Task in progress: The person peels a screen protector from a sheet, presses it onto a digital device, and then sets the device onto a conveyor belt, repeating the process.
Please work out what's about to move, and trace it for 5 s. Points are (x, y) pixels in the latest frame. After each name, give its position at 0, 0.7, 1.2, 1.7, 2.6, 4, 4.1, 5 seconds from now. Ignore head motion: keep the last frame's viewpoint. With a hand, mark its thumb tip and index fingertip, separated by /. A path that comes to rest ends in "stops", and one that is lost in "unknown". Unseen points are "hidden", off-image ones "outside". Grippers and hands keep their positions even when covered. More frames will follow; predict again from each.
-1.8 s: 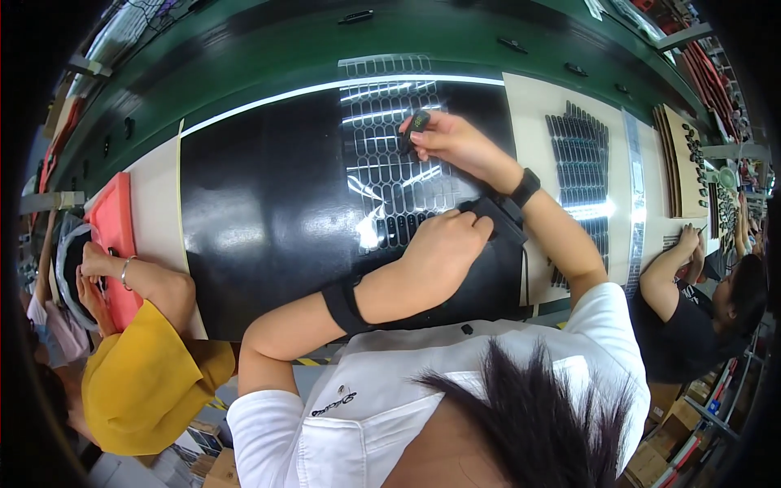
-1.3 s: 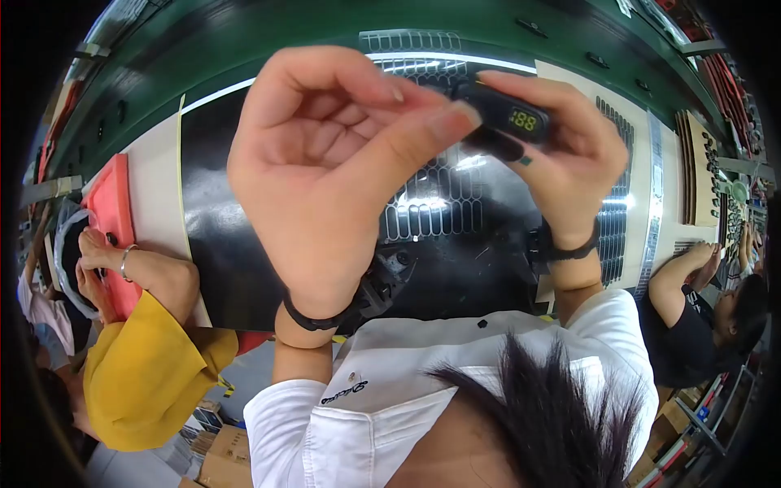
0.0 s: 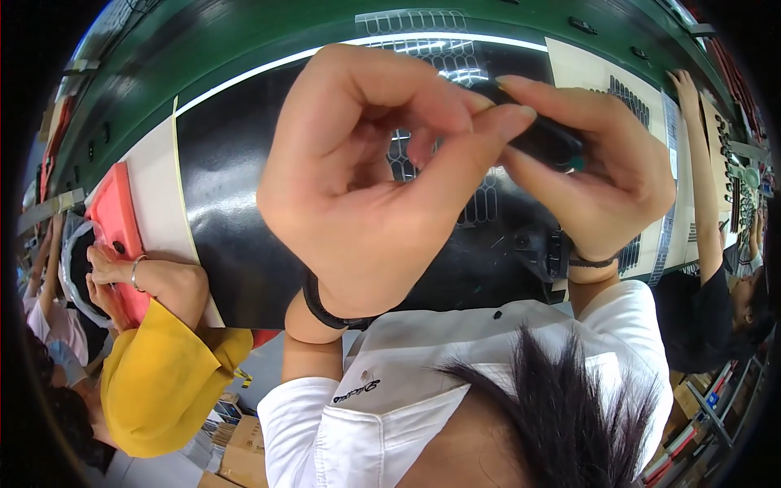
small black digital device: (535, 132) (440, 74) hidden hidden hidden hidden hidden hidden
small black digital device: hidden hidden hidden hidden (458, 262) (481, 270) (485, 268) (449, 83)
dark oval screen protector: hidden hidden hidden hidden hidden (486, 360) (483, 366) (351, 95)
left hand: (479, 125)/(435, 105) (412, 72)/(408, 64) (375, 158)/(376, 126) (449, 340)/(453, 335) (457, 374)/(473, 362) (475, 360)/(481, 348) (473, 362)/(481, 350) (368, 99)/(338, 18)
right hand: (506, 147)/(523, 87) (471, 69)/(434, 54) outside unknown

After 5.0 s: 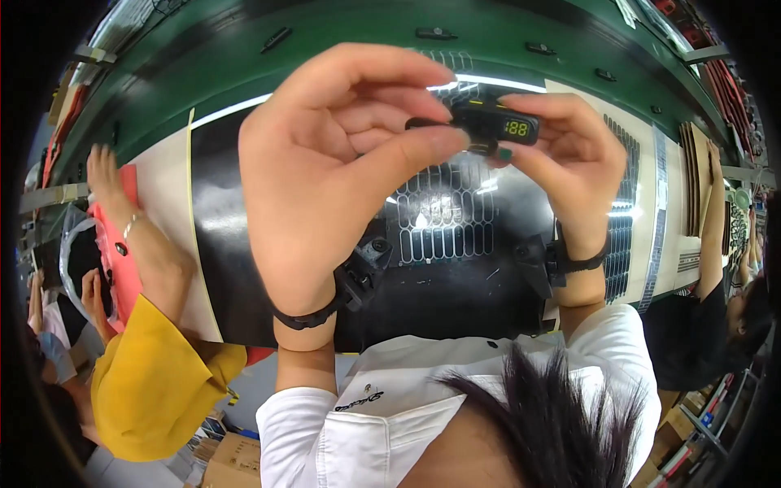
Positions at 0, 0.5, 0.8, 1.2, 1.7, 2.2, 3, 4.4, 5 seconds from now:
clear screen protector sheet: (444, 195) (444, 195) (444, 195) (444, 195) (444, 195) (444, 195) (444, 195) (444, 195) (451, 226)
small black digital device: (494, 124) (474, 148) (473, 154) (467, 165) (472, 167) (486, 152) (485, 147) (377, 171) (377, 171)
small black digital device: (436, 34) (436, 34) (436, 34) (436, 34) (436, 34) (436, 34) (436, 34) (359, 98) (346, 118)
small black digital device: (541, 49) (541, 49) (541, 49) (541, 49) (541, 49) (541, 49) (541, 49) (377, 99) (359, 149)
dark oval screen protector: (427, 124) (490, 150) hidden hidden hidden hidden hidden hidden hidden
left hand: (440, 130)/(424, 61) (445, 138)/(428, 97) (448, 145)/(427, 113) (459, 156)/(435, 122) (467, 153)/(435, 120) (480, 147)/(440, 117) (464, 134)/(481, 129) (366, 128)/(348, 105) (422, 297)/(412, 275)
right hand: (506, 147)/(510, 98) (481, 172)/(492, 127) (481, 174)/(490, 130) (482, 179)/(487, 136) (485, 188)/(491, 141) (489, 180)/(504, 135) (499, 166)/(499, 114) (382, 120)/(386, 96) (494, 303)/(515, 254)

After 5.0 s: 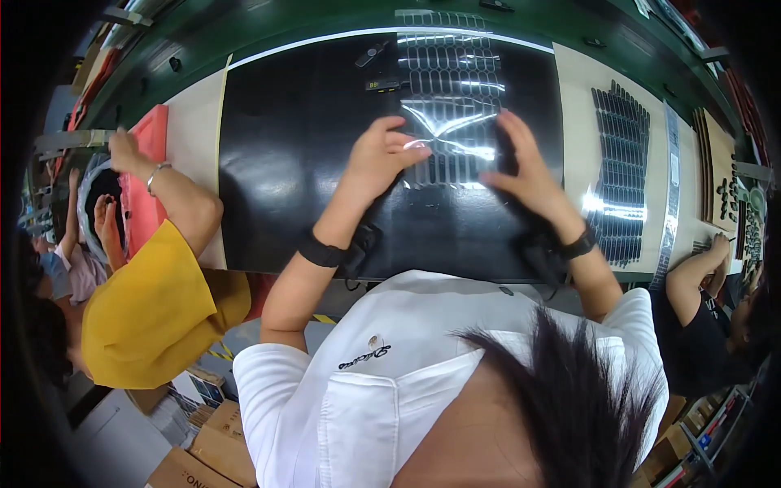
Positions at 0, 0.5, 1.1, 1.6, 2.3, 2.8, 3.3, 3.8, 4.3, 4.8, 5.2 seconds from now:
clear screen protector sheet: (449, 104) (505, 114) (476, 134) (478, 125) (500, 102) (477, 92) (477, 70) (425, 36) stops
small black digital device: hidden (546, 18) (546, 18) (546, 18) (546, 18) (546, 18) (546, 18) outside outside outside outside
left hand: (419, 143)/(412, 129) (470, 168)/(471, 170) (460, 158)/(452, 160) (472, 234)/(470, 170) (465, 143)/(472, 115) (476, 152)/(482, 139) (471, 125)/(469, 118) outside outside outside outside
right hand: (490, 166)/(503, 113) (524, 180)/(517, 161) (487, 173)/(494, 156) (502, 171)/(506, 157) (531, 145)/(535, 165) (491, 112)/(495, 94) (481, 99)/(484, 79) outside outside outside outside

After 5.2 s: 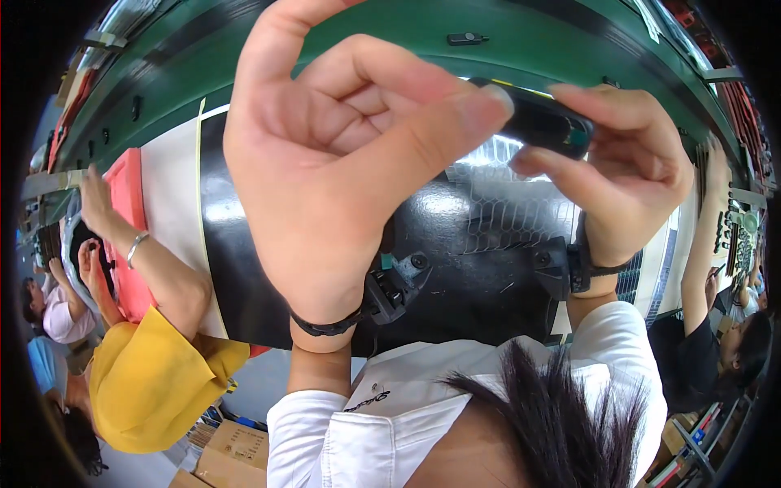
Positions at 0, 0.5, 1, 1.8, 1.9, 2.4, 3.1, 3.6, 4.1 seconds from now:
small black digital device: (539, 120) (552, 111) (527, 113) hidden hidden hidden (356, 66) stops
small black digital device: (466, 39) (466, 39) (466, 39) (466, 39) (320, 24) (169, 117) (420, 157) (386, 171) (367, 165)
dark oval screen protector: hidden hidden outside outside outside hidden hidden hidden (446, 32)
left hand: (436, 107)/outside (485, 94)/outside (481, 89)/outside (301, 59)/outside (310, 56)/outside (299, 112)/(223, 5) (375, 153)/(333, 36) (405, 205)/(376, 78) (423, 143)/(409, 27)
right hand: (535, 161)/(561, 99) (544, 153)/(572, 98) (539, 155)/(559, 100) (422, 22)/(428, 11) (390, 28)/(394, 7) (385, 48)/(380, 16) (454, 166)/(441, 104) (445, 163)/(437, 108) (473, 159)/(460, 93)

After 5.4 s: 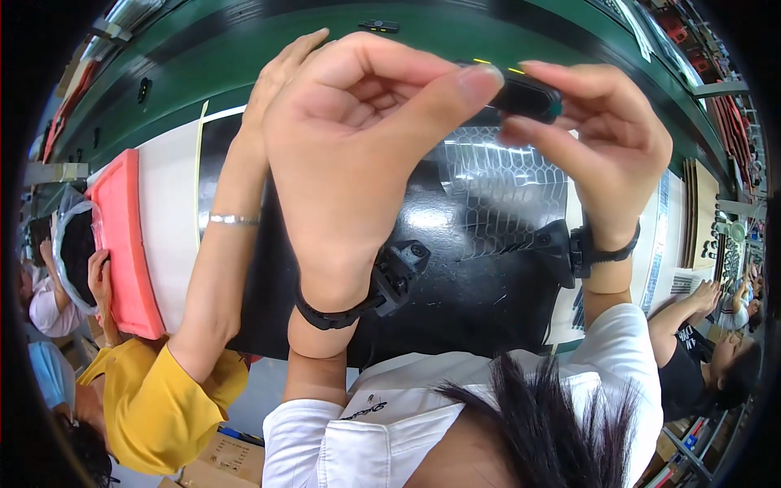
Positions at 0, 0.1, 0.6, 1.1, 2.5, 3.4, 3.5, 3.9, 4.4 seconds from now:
small black digital device: (520, 94) (523, 83) (531, 104) (486, 94) (511, 69) hidden hidden hidden hidden
small black digital device: hidden hidden hidden hidden (513, 196) (505, 125) (508, 126) (515, 140) (474, 115)
dark oval screen protector: hidden hidden hidden hidden hidden (495, 44) (492, 46) (494, 64) (449, 27)
left hand: (472, 78)/(453, 68) (467, 64)/(449, 53) (485, 101)/(469, 80) (463, 72)/(460, 81) (589, 322)/(592, 320) (443, 127)/(403, 29) (446, 128)/(406, 32) (475, 143)/(431, 39) (424, 80)/(397, 45)
right hand: (523, 124)/(535, 68) (527, 113)/(539, 57) (535, 132)/(555, 77) (508, 104)/(496, 70) (531, 206)/(534, 181) (486, 154)/(490, 97) (487, 157)/(494, 103) (493, 170)/(504, 115) (492, 126)/(469, 89)

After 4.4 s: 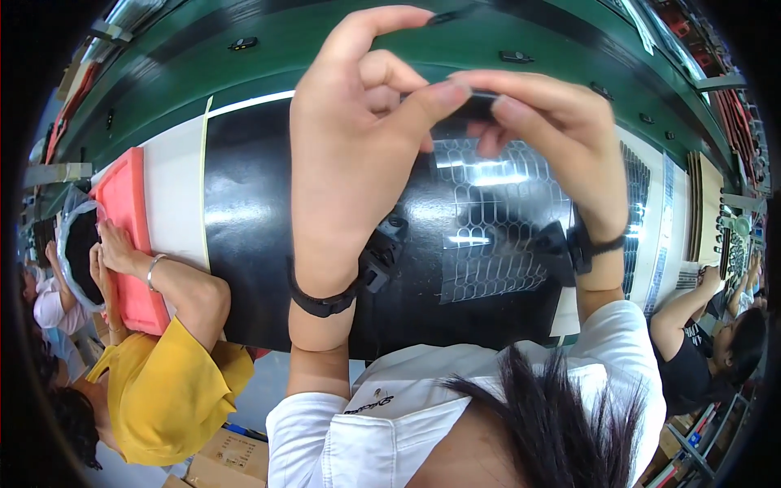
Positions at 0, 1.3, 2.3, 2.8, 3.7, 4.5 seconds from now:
clear screen protector sheet: (491, 220) (491, 220) (491, 220) (491, 220) (391, 417) hidden
full sheet of dark screen protectors: (636, 201) (636, 201) (636, 201) (636, 201) (625, 289) (579, 444)
small black digital device: (478, 105) (378, 16) (378, 16) (378, 16) hidden hidden
small black digital device: hidden (522, 97) (526, 101) (517, 56) hidden hidden
dark oval screen protector: (451, 16) (527, 99) hidden hidden hidden hidden
left hand: (429, 66)/(402, 34) (469, 75)/(456, 95) (462, 82)/(444, 98) (534, 185)/(523, 128) (348, 449)/(346, 435) (380, 470)/(367, 459)
right hand: (497, 109)/(472, 75) (515, 120)/(523, 62) (520, 127)/(522, 75) (531, 52)/(517, 48) (640, 285)/(659, 271) (590, 486)/(606, 480)

